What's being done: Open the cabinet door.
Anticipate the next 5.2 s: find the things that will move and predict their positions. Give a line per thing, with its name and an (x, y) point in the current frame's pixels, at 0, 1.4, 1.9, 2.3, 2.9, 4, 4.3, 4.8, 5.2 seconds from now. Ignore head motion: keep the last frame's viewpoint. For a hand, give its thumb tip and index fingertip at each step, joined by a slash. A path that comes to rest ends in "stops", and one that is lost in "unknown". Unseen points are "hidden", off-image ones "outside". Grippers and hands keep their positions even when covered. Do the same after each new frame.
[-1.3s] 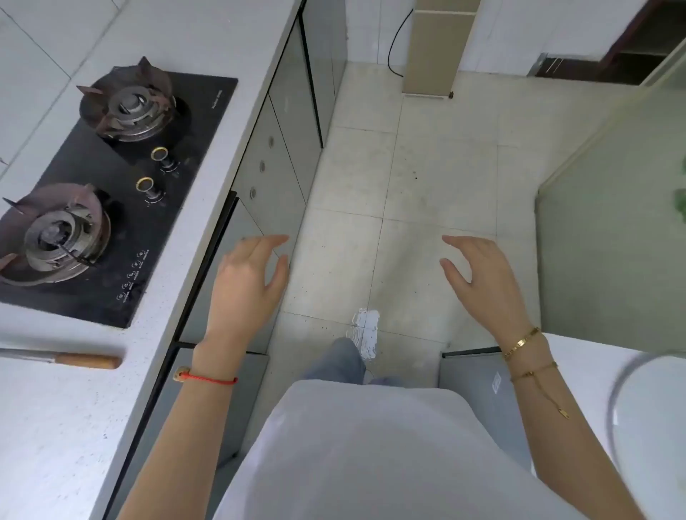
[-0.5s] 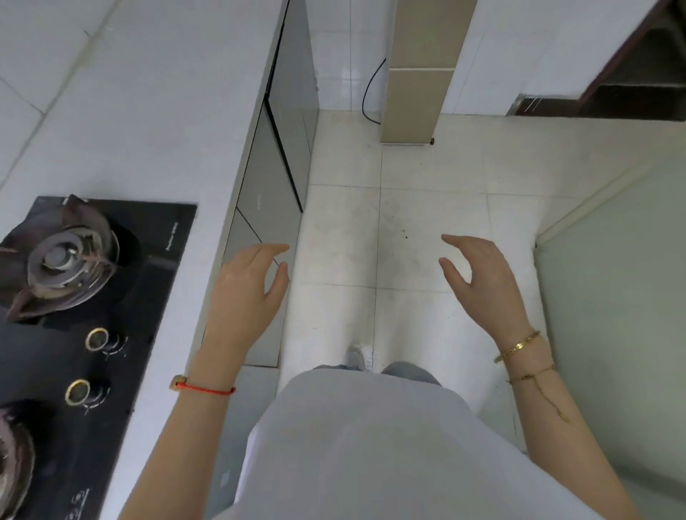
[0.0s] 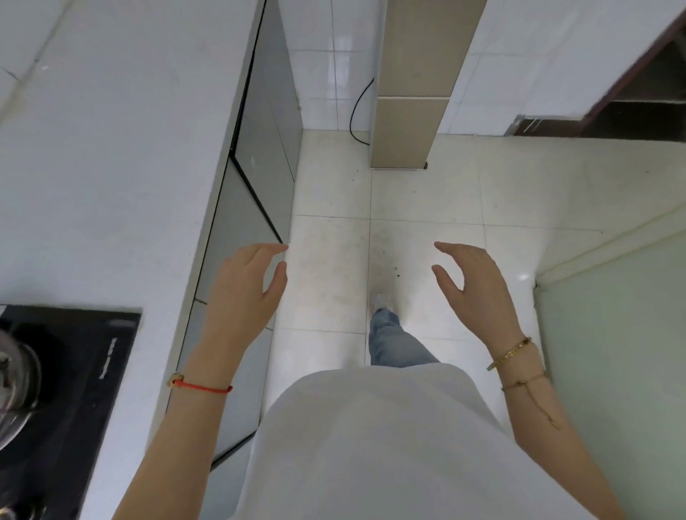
grey cabinet door with black trim (left-hinged): (238, 231) (238, 231) (238, 231) (238, 231) (238, 231) (238, 231) (244, 236) (265, 224) (285, 217)
left hand: (280, 266)/(283, 249) (181, 57)/(173, 53) (216, 72)/(204, 73) (264, 60)/(251, 64) (294, 123)/(283, 128) (240, 172)/(231, 173) (229, 169)/(224, 167) (248, 165)/(251, 163) (273, 165)/(266, 163)
right hand: (438, 268)/(438, 246) (239, 5)/(226, 1) (226, 10)/(211, 10) (243, 3)/(227, 9) (270, 71)/(257, 75) (260, 154)/(247, 151) (257, 155)/(244, 151) (267, 160)/(251, 154) (280, 165)/(269, 162)

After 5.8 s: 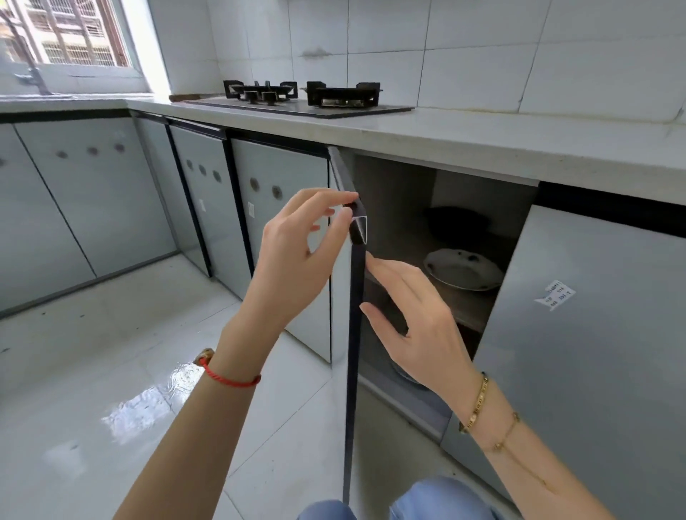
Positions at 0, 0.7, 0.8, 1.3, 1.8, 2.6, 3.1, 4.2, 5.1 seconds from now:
grey cabinet door with black trim (left-hinged): (343, 322) (286, 312) (281, 305) (273, 292) (268, 300) (315, 324) stops
grey cabinet door with black trim (right-hinged): (579, 359) (579, 359) (579, 359) (579, 359) (579, 359) (579, 359) (641, 377) (652, 382) (625, 498)
left hand: (345, 209)/(353, 192) (163, 196)/(171, 184) (148, 195)/(157, 179) (123, 194)/(129, 171) (153, 201)/(156, 175) (479, 249)/(479, 224) (522, 260)/(516, 234) (508, 284)/(509, 264) (579, 455)/(578, 426)
right hand: (363, 303)/(368, 262) (196, 286)/(190, 233) (180, 280)/(172, 226) (153, 263)/(143, 209) (230, 261)/(229, 224) (519, 239)/(533, 205) (541, 236)/(563, 196) (540, 239)/(559, 205) (661, 376)/outside

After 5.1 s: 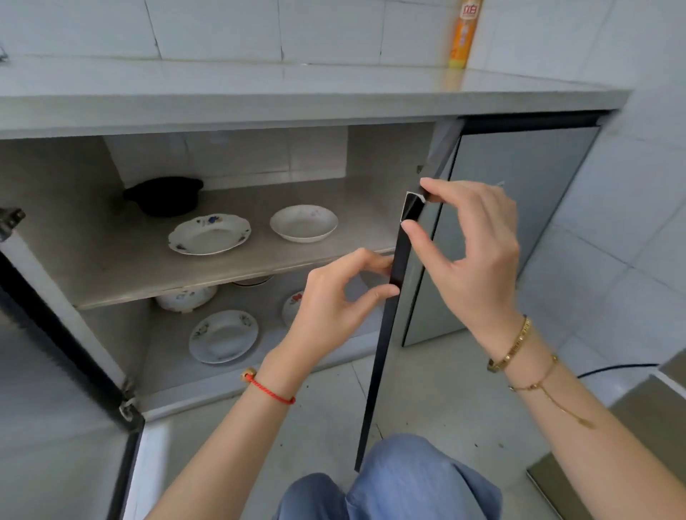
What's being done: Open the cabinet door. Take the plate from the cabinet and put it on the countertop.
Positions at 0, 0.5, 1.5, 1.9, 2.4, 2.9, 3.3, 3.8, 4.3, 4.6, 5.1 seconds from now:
grey cabinet door with black trim (right-hinged): (402, 295) (484, 288) (500, 296) (505, 306) (504, 275) stops
white plate with pink flowers: (303, 223) (303, 223) (303, 223) (303, 223) (303, 223) (303, 223) (303, 223) (306, 223) (315, 239) (328, 201) outside
left hand: (396, 285)/(387, 271) (540, 326)/(543, 276) (634, 317)/(666, 257) (577, 290)/(586, 257) (358, 257)/(358, 234) (276, 230)/(270, 218) (279, 221)/(268, 223) (280, 229)/(277, 233) (280, 251)/(276, 244) (279, 217)/(268, 209) outside
right hand: (413, 213)/(428, 185) (590, 242)/(611, 211) outside outside (465, 245)/(469, 218) (359, 215)/(362, 204) (335, 218)/(343, 212) (335, 224)/(332, 224) (353, 247)/(350, 234) (387, 210)/(378, 191) outside

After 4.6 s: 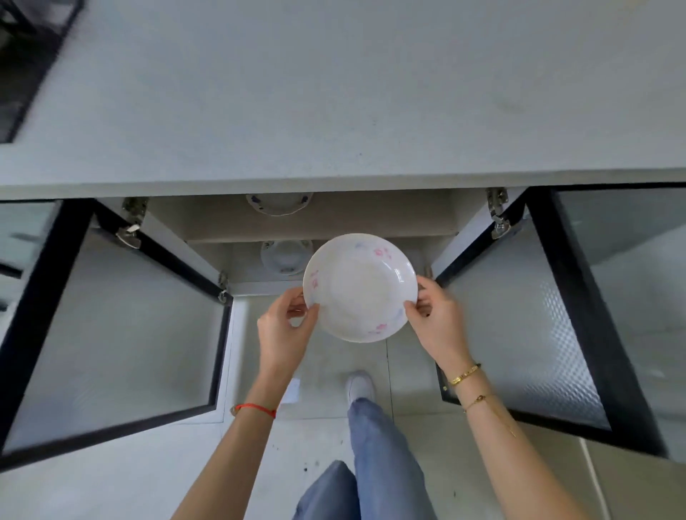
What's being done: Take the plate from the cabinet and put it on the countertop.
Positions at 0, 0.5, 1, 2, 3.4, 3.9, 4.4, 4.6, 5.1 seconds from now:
white plate with pink flowers: (360, 287) (329, 256) (278, 77) outside outside stops
left hand: (317, 307)/(311, 293) (224, 304)/(215, 269) (163, 118)/(150, 87) outside outside outside outside outside outside
right hand: (407, 303)/(407, 279) (433, 283)/(437, 230) (386, 97)/(384, 41) outside outside outside outside (356, 75)/(353, 40) (341, 198)/(336, 160)

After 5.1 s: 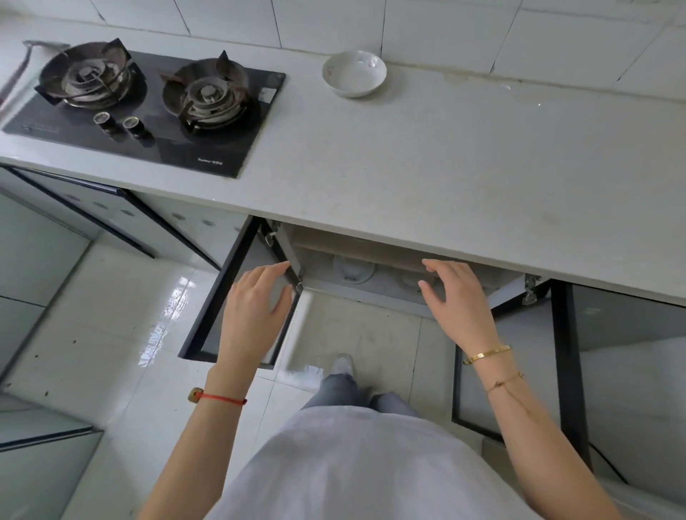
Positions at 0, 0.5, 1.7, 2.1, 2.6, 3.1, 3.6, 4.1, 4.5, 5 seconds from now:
scalloped plate with blue flowers: hidden hidden (364, 224) (364, 224) (361, 249) (355, 266) (356, 298) (373, 289) (383, 225) (415, 147)
left hand: (285, 288)/(286, 267) (283, 276)/(283, 261) (339, 232)/(336, 226) (345, 230)/(343, 227) (340, 258)/(340, 251) (334, 278)/(333, 269) (328, 316)/(326, 302) (332, 311)/(324, 291) (337, 242)/(335, 220) (374, 157)/(373, 142)
right hand: (424, 282)/(425, 262) (392, 277)/(395, 262) (383, 231)/(389, 229) (381, 231)/(384, 228) (379, 255)/(380, 252) (375, 274)/(379, 263) (384, 312)/(388, 297) (412, 311)/(420, 290) (419, 250)/(430, 233) (445, 170)/(453, 162)

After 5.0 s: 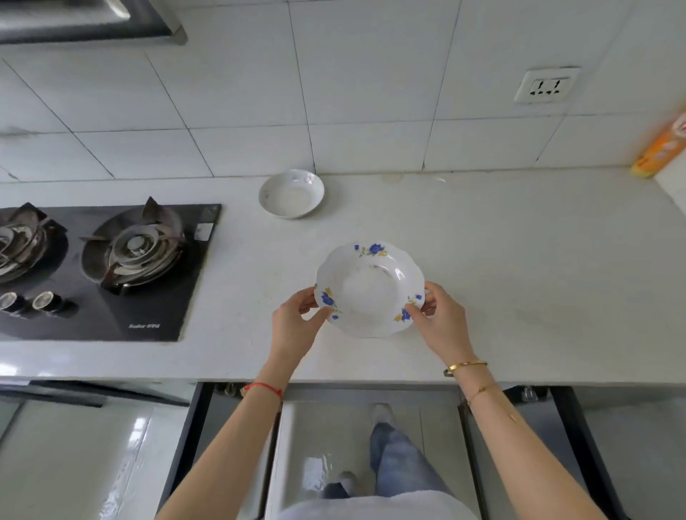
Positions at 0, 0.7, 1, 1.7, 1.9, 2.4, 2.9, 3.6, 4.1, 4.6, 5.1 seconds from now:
scalloped plate with blue flowers: (370, 288) (373, 198) (373, 193) (374, 190) (373, 190) (373, 190) (373, 190) (373, 190) (373, 190) hidden hidden
left hand: (328, 310)/(323, 291) (348, 213)/(341, 205) (351, 203)/(344, 197) (351, 201)/(344, 193) (345, 200)/(337, 192) (323, 225)/(317, 210) (294, 342)/(291, 318) outside outside (377, 485)/(372, 462) (374, 403)/(371, 394)
right hand: (408, 307)/(414, 296) (401, 208)/(402, 198) (399, 201)/(401, 191) (398, 198)/(403, 190) (404, 194)/(411, 185) (423, 213)/(424, 197) (437, 311)/(437, 286) outside outside (488, 476)/(487, 453) (435, 399)/(438, 389)

